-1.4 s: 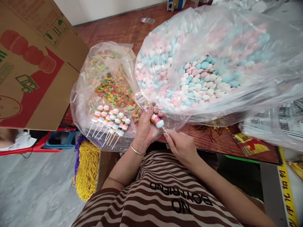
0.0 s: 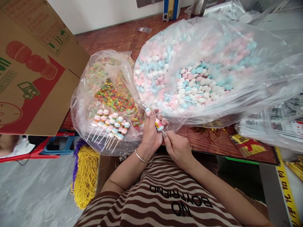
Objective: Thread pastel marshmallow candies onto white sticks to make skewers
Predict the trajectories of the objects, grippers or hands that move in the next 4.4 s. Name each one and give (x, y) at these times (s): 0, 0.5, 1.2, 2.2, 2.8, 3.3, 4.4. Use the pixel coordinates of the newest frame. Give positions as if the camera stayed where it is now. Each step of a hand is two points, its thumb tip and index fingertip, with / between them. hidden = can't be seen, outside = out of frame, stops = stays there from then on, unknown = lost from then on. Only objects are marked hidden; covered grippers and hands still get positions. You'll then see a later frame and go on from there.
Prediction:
wrapped marshmallow skewer: (155, 120) (152, 120) (151, 121) (151, 116) (153, 119) (161, 112) (151, 117)
left hand: (153, 107)/(158, 110) (139, 102)/(145, 107) (142, 101)/(149, 104) (149, 106)/(154, 105) (148, 104)/(151, 108) (167, 119)/(170, 117) (148, 103)/(150, 102)
right hand: (166, 136)/(166, 143) (165, 136)/(164, 136) (164, 140)/(159, 146) (167, 130)/(164, 136) (168, 138)/(165, 138) (171, 133)/(168, 131) (169, 134)/(167, 132)

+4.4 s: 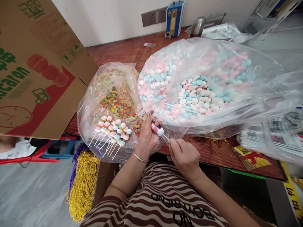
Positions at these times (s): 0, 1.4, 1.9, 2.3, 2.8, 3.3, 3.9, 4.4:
wrapped marshmallow skewer: (153, 125) (154, 123) (152, 126) (153, 125) (155, 119) (151, 125) (151, 126) (159, 121)
left hand: (151, 112)/(152, 111) (155, 114)/(159, 117) (150, 110)/(150, 117) (151, 110)/(154, 116) (169, 124)/(169, 123) (141, 104)/(146, 103) (146, 106)/(148, 107) (156, 115)/(162, 116)
right hand: (170, 143)/(168, 140) (164, 136)/(164, 138) (165, 141)/(163, 142) (162, 137)/(164, 141) (167, 139)/(163, 135) (167, 145)/(162, 147) (167, 144)/(166, 152) (169, 141)/(168, 147)

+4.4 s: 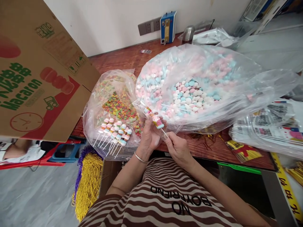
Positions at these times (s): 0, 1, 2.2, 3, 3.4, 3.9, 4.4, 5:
wrapped marshmallow skewer: (155, 119) (155, 124) (155, 123) (156, 125) (155, 124) (159, 125) (159, 122) (156, 124)
left hand: (151, 114)/(157, 115) (155, 110)/(157, 112) (156, 110)/(158, 114) (154, 110)/(157, 114) (151, 112)/(157, 117) (155, 113)/(162, 119) (158, 112)/(161, 113) (158, 109)/(157, 114)
right hand: (164, 137)/(164, 143) (165, 138)/(162, 144) (168, 138)/(169, 145) (166, 140)/(169, 149) (166, 138)/(166, 142) (168, 138)/(169, 144) (171, 136)/(169, 134) (166, 140)/(165, 143)

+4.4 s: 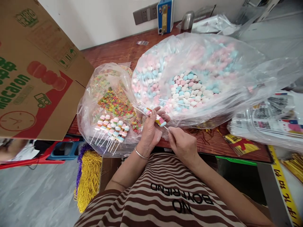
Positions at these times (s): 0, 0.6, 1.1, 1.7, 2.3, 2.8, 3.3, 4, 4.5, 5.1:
wrapped marshmallow skewer: (156, 118) (153, 120) (156, 117) (162, 112) (161, 111) (163, 111) (164, 113) (156, 110) (148, 119) (146, 121)
left hand: (154, 108)/(158, 108) (154, 104)/(154, 109) (154, 109)/(159, 113) (170, 125)/(167, 117) (165, 120)/(161, 114) (164, 122)/(160, 113) (165, 123)/(164, 113) (160, 118)/(157, 115) (143, 111)/(151, 105) (141, 104)/(147, 100)
right hand: (168, 132)/(167, 130) (163, 136)/(163, 139) (168, 128)/(165, 137) (169, 130)/(169, 137) (165, 133)/(161, 135) (166, 124)/(165, 122) (167, 123)/(167, 127) (164, 127)/(164, 126) (162, 139)/(158, 145) (161, 140)/(159, 148)

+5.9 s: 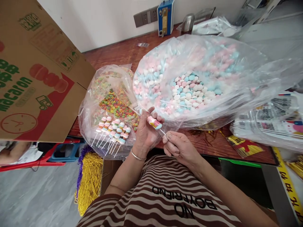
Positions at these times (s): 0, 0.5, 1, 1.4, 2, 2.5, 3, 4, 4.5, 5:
wrapped marshmallow skewer: (151, 120) (150, 120) (156, 122) (156, 122) (154, 121) (154, 122) (155, 121) (156, 120) (160, 115) (169, 112)
left hand: (145, 107)/(153, 109) (144, 105)/(148, 107) (154, 110)/(157, 113) (151, 110)/(156, 112) (153, 107)/(155, 108) (153, 106)/(156, 110) (152, 110)/(156, 112) (154, 106)/(156, 113) (175, 121)/(171, 118) (175, 124)/(179, 128)
right hand: (166, 133)/(164, 142) (166, 138)/(160, 126) (165, 138)/(158, 124) (167, 139)/(160, 128) (168, 133)/(159, 127) (167, 139)/(159, 127) (167, 137)/(160, 127) (169, 135)/(166, 127) (172, 130)/(166, 128) (172, 131)/(169, 133)

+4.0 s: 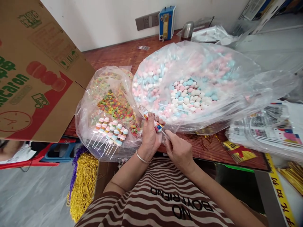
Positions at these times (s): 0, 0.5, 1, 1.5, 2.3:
wrapped marshmallow skewer: (154, 123) (158, 119) (166, 116) (168, 114) (163, 114)
left hand: (152, 110)/(154, 116) (172, 126)/(168, 122) (172, 128)/(176, 132) (167, 124)/(167, 130) (166, 123)/(164, 129)
right hand: (166, 139)/(164, 130) (169, 134)/(164, 131) (169, 135)/(166, 137) (173, 130)/(172, 123) (167, 128)/(165, 123)

